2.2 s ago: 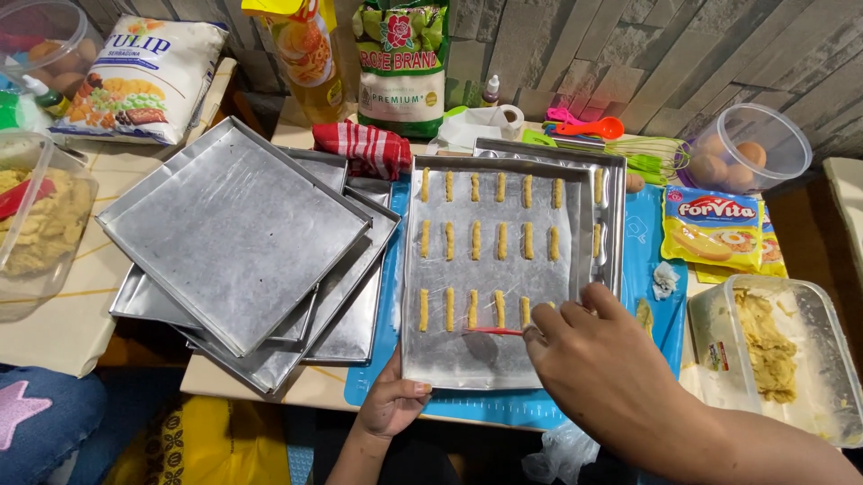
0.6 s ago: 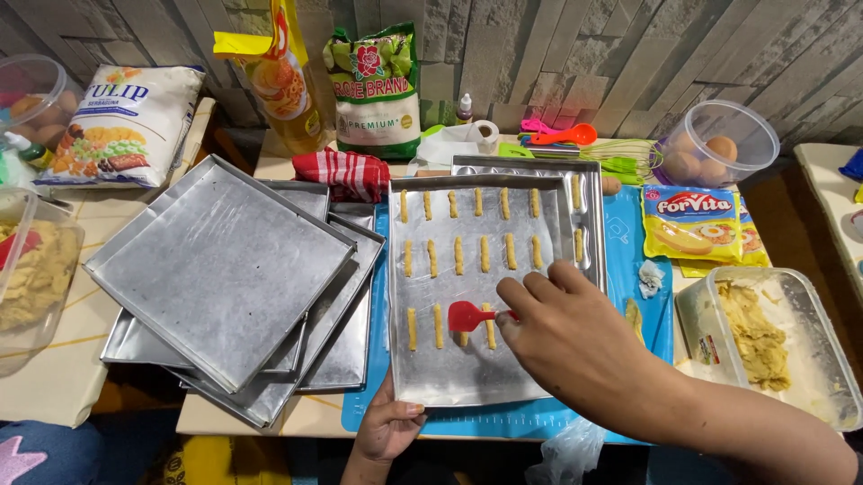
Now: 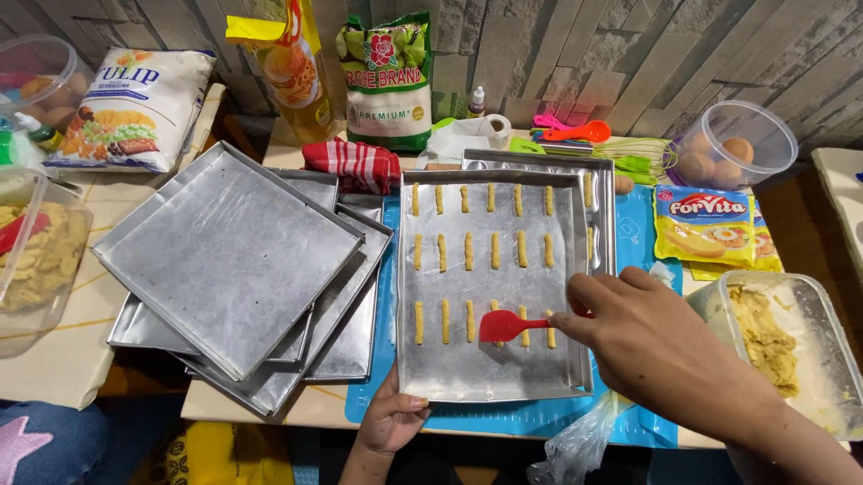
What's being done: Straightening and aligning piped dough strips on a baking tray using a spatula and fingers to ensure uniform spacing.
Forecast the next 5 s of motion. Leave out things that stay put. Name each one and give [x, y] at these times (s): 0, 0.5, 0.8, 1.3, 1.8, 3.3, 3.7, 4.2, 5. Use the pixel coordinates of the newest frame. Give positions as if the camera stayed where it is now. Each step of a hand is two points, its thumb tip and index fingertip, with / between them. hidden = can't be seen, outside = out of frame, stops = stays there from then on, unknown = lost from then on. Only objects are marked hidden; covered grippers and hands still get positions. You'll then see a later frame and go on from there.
metal baking tray with dough strips: [489, 284] [487, 283] [497, 253] [487, 249] [464, 273] [477, 275] stops
red silicone spatula: [533, 325] [609, 270] [747, 327] [703, 338] [681, 338] [792, 384] stops
plastic piping bag of dough: [607, 408] [607, 408] [607, 408] [607, 408] [607, 408] [660, 398] [580, 418] [553, 411] [546, 393]
left hand: [421, 404]/[415, 346] [420, 400]/[415, 341] [422, 386]/[414, 317] [424, 373]/[415, 310] [408, 393]/[395, 331] [415, 395]/[407, 334] [419, 397]/[408, 335] stops
right hand: [600, 334]/[560, 329] [703, 322]/[660, 280] [740, 380]/[738, 359] [703, 380]/[715, 353] [685, 377]/[696, 346] [699, 346]/[683, 334] [579, 349]/[565, 349] [537, 318]/[525, 316] [527, 308]/[522, 306]

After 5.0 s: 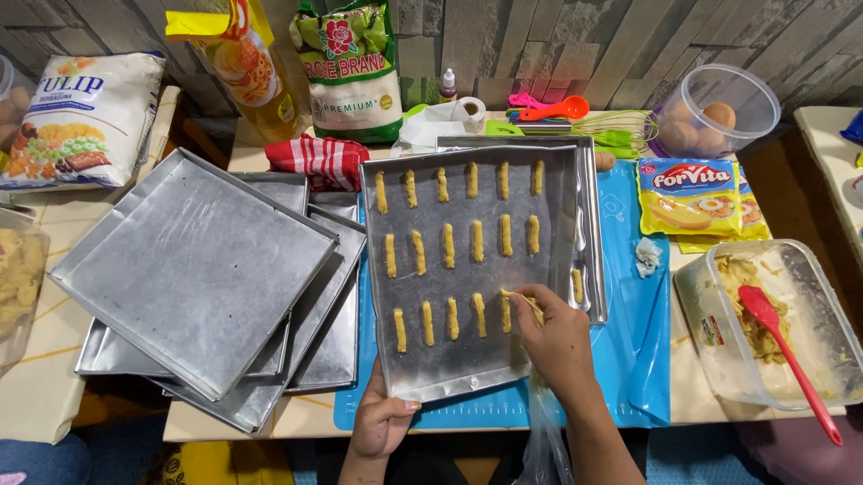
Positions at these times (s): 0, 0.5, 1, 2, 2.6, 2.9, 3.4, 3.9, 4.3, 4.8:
metal baking tray with dough strips: [467, 272] [465, 271] [461, 270] [450, 268] stops
plastic piping bag of dough: [538, 387] [535, 387] [542, 390] [578, 375] stops
right hand: [513, 300]/[509, 297] [508, 297]/[507, 295] [514, 294]/[517, 301] [550, 286]/[532, 277] [556, 294]/[552, 303] [546, 288]/[545, 294] [535, 285]/[534, 285] [529, 286]/[531, 280] [526, 288]/[532, 281] [539, 281]/[547, 283]

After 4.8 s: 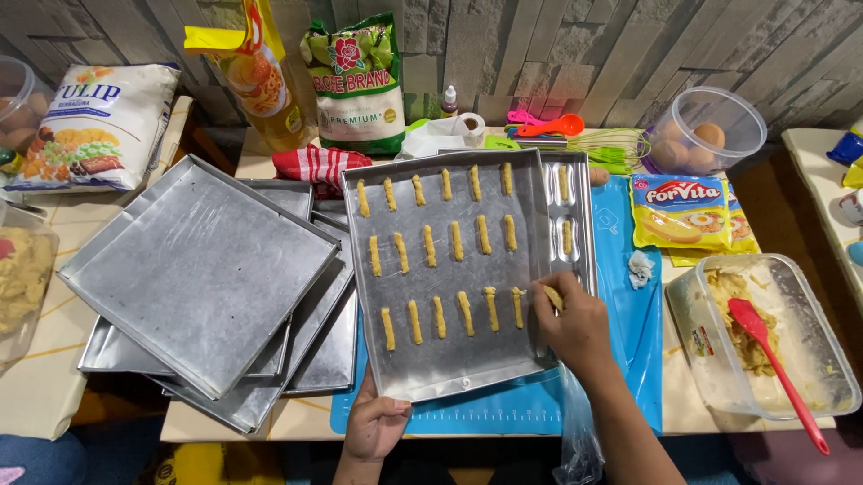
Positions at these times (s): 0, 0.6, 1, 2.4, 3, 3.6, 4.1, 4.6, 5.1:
red silicone spatula: [774, 362] [774, 362] [774, 343] [553, 338] [578, 320] [574, 316] [577, 316] [580, 314] [573, 313]
plastic piping bag of dough: [570, 381] [697, 380] [629, 420] stops
right hand: [534, 290]/[542, 292] [657, 303]/[660, 280] [747, 342]/[783, 321] [579, 391]/[568, 339] [626, 366]/[594, 321] [617, 359]/[591, 315] [622, 361]/[594, 316] [629, 360]/[595, 315] [621, 353]/[590, 315]

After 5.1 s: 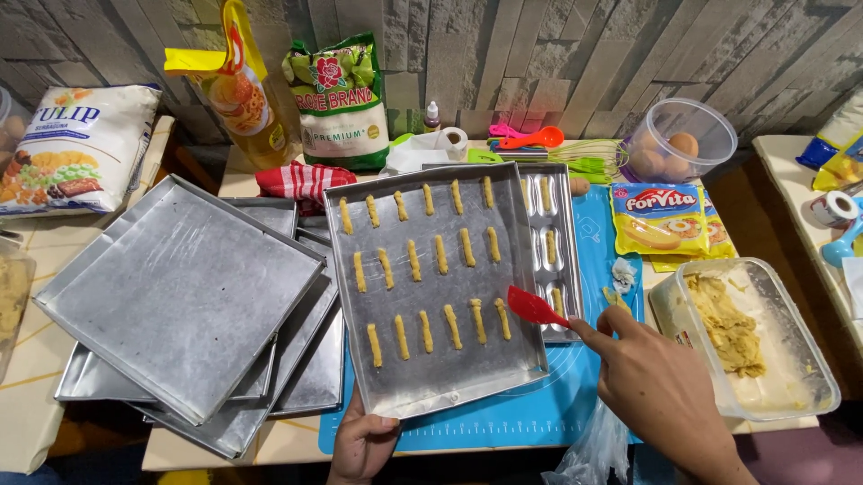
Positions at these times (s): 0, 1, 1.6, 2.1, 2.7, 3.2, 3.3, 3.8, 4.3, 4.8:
red silicone spatula: [558, 319] [556, 317] [553, 324] [555, 319] [549, 328] [548, 325] [543, 326] [541, 325] [551, 307] [550, 312]
right hand: [605, 356]/[574, 320] [608, 355]/[571, 321] [611, 353]/[568, 325] [611, 349]/[570, 325] [602, 359]/[568, 331] [598, 359]/[570, 333] [591, 357]/[566, 333] [592, 356]/[563, 333] [597, 334]/[560, 308] [605, 346]/[560, 310]

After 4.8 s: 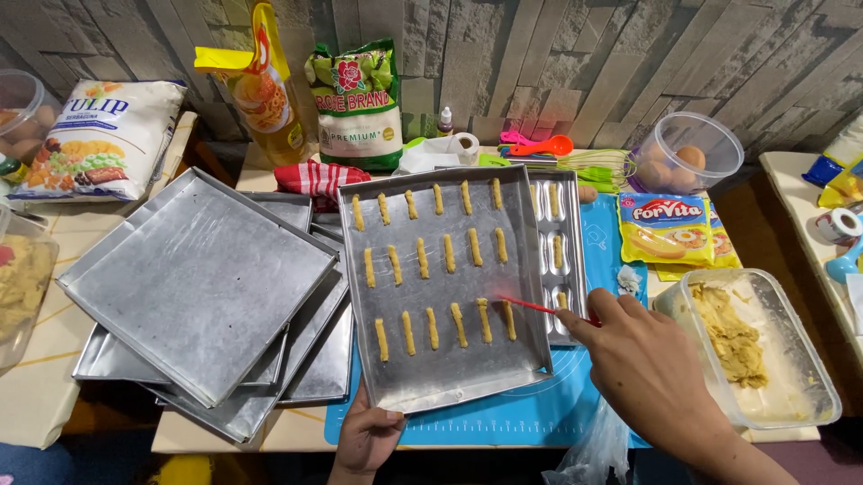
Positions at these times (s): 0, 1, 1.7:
right hand: [607, 346]/[565, 309] [599, 346]/[572, 322] [600, 351]/[569, 326]

